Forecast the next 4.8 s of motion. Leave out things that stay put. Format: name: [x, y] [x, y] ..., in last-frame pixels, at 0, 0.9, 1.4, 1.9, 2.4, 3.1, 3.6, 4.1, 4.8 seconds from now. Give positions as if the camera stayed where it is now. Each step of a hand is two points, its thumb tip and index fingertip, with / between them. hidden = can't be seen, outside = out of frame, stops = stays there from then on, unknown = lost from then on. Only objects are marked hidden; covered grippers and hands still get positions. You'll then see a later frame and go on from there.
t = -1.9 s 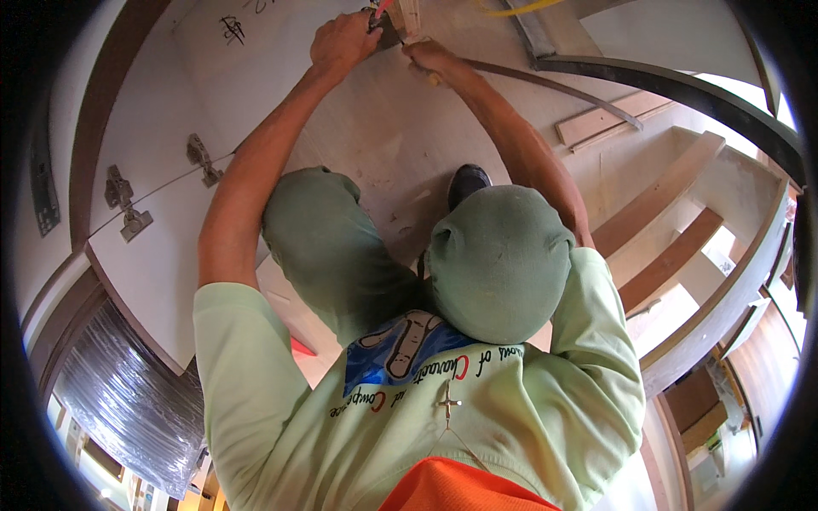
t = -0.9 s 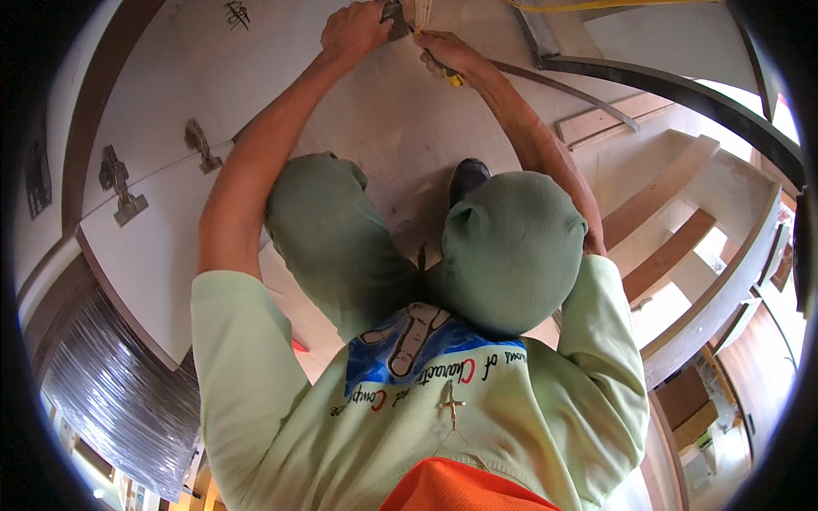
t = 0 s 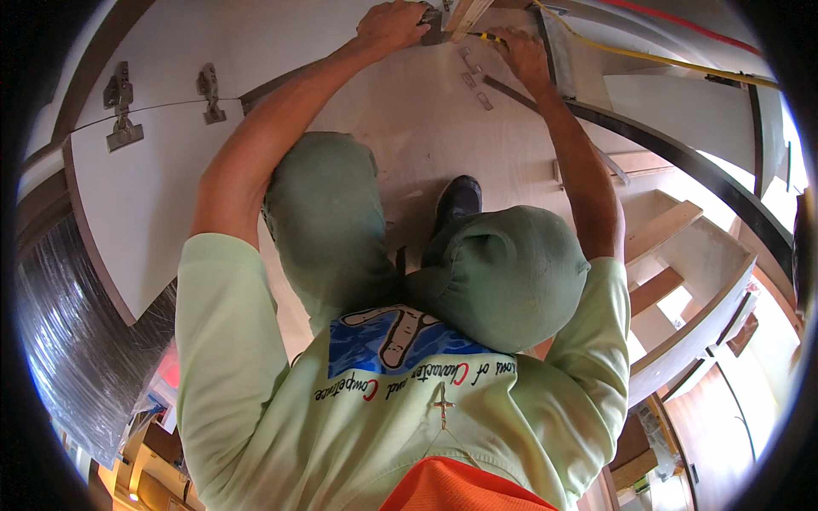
yellow and black utility knife: [501, 41] [493, 33] [503, 55] [494, 81] [505, 82] stops
metal scraper: [431, 24] [435, 25] [437, 25] [438, 23] [432, 26] [431, 27] [430, 27] [423, 25] [395, 28]
left hand: [427, 28]/[422, 19] [429, 29]/[420, 21] [428, 30]/[421, 21] [434, 28]/[426, 19] [428, 30]/[420, 18] [427, 29]/[420, 16] [426, 31]/[417, 18] [420, 28]/[412, 15] [392, 34]/[381, 23]
right hand: [494, 41]/[493, 27] [482, 37]/[480, 19] [482, 55]/[486, 48] [482, 77]/[482, 61] [435, 56]/[457, 32] [449, 41]/[457, 37] [453, 42]/[454, 36] [451, 41]/[456, 37] [447, 38]/[456, 38]

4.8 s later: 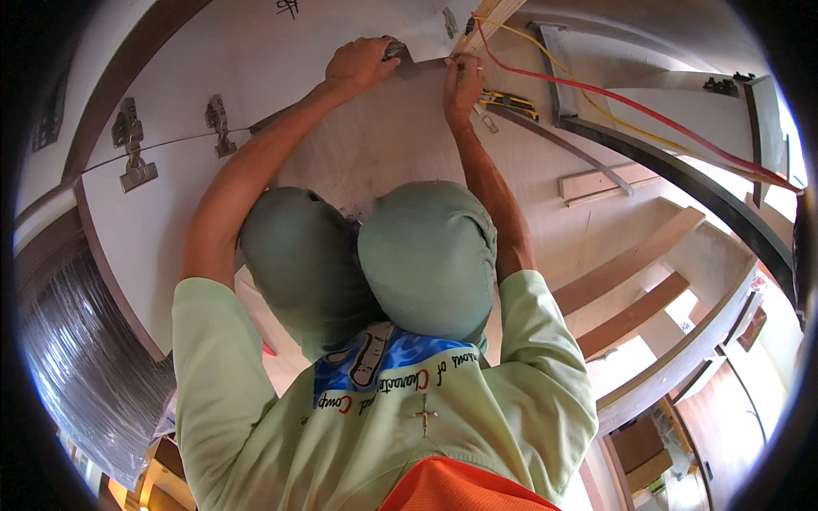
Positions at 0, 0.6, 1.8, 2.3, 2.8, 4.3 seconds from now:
yellow and black utility knife: [509, 102] [509, 102] [509, 102] [494, 100] [484, 89] [458, 102]
metal scraper: [399, 55] [394, 55] [399, 58] [402, 70] [425, 58] [435, 48]
left hand: [396, 62]/[385, 50] [391, 64]/[379, 57] [397, 61]/[382, 49] [398, 71]/[388, 57] [421, 61]/[408, 51] [431, 53]/[416, 38]
right hand: [450, 62]/[459, 62] [451, 66]/[456, 63] [454, 74]/[459, 62] [489, 102]/[494, 79] [488, 95]/[493, 84] [453, 101]/[451, 103]

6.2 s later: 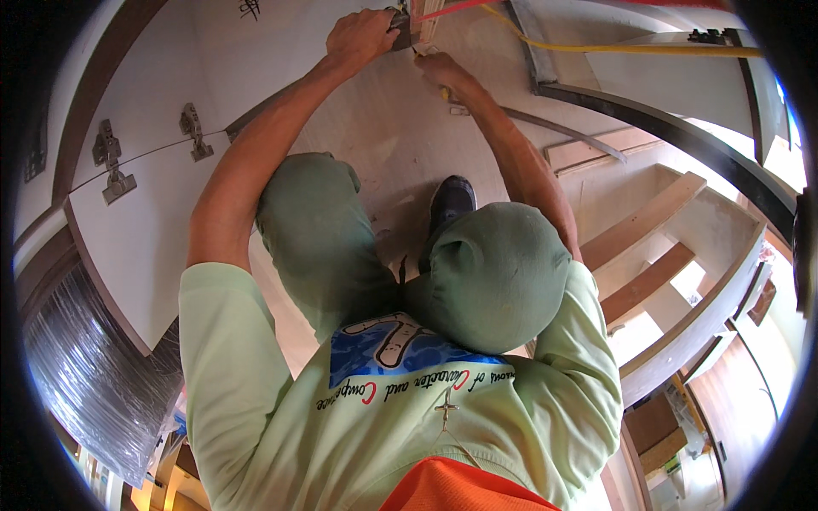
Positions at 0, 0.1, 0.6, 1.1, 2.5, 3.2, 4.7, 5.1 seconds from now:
yellow and black utility knife: [436, 78] [437, 74] [437, 74] [437, 72] [447, 82] [427, 67] stops

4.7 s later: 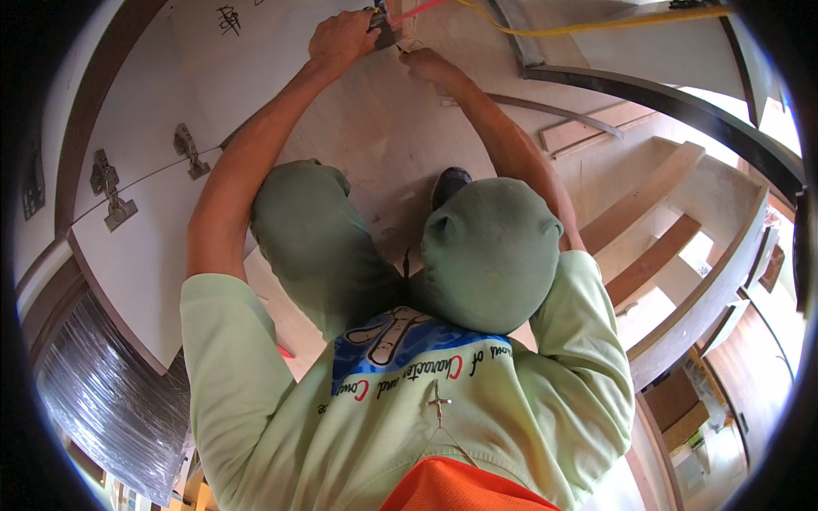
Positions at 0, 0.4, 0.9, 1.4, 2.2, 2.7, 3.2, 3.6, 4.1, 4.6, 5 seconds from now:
yellow and black utility knife: [414, 64] [411, 61] [417, 70] [419, 73] [421, 70] [432, 77] [419, 70] stops

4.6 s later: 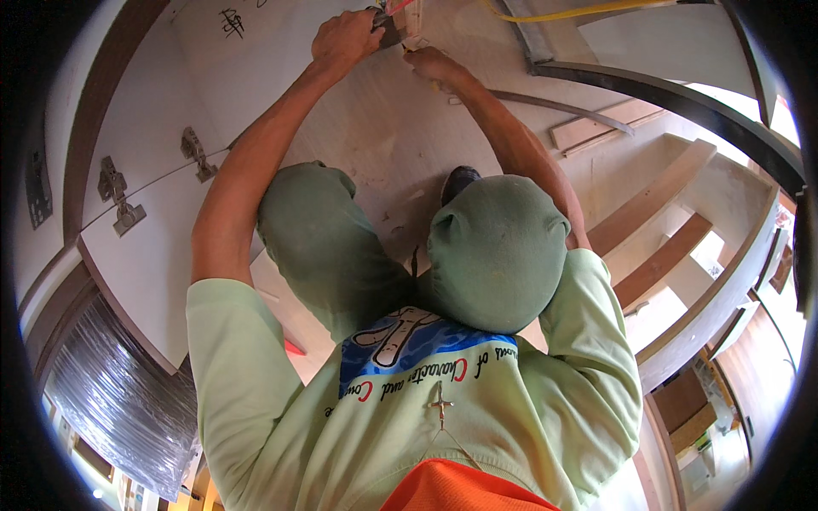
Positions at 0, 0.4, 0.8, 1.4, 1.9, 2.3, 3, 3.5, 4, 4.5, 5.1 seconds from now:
yellow and black utility knife: [419, 65] [422, 69] [424, 71] [425, 67] [438, 64] [458, 74] [489, 63] stops
right hand: [399, 59]/[405, 65] [399, 52]/[408, 66] [401, 50]/[408, 67] [402, 49]/[413, 63] [406, 48]/[418, 62] [449, 75]/[457, 66] [405, 60]/[415, 28] [404, 51]/[412, 30] [410, 38]/[412, 35] [406, 37]/[410, 35] [393, 56]/[410, 32]

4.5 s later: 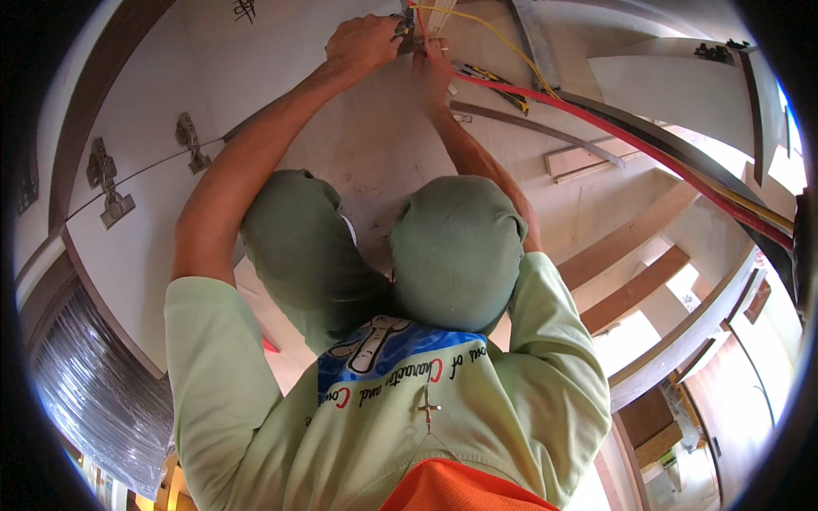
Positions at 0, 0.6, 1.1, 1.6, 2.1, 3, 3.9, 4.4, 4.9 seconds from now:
right hand: [419, 46]/[424, 45] [403, 65]/[425, 42] [418, 62]/[425, 45] [422, 60]/[425, 45] [409, 68]/[430, 41] [408, 49]/[423, 43] [409, 58]/[425, 43] [414, 57]/[426, 42] [484, 88]/[492, 72]

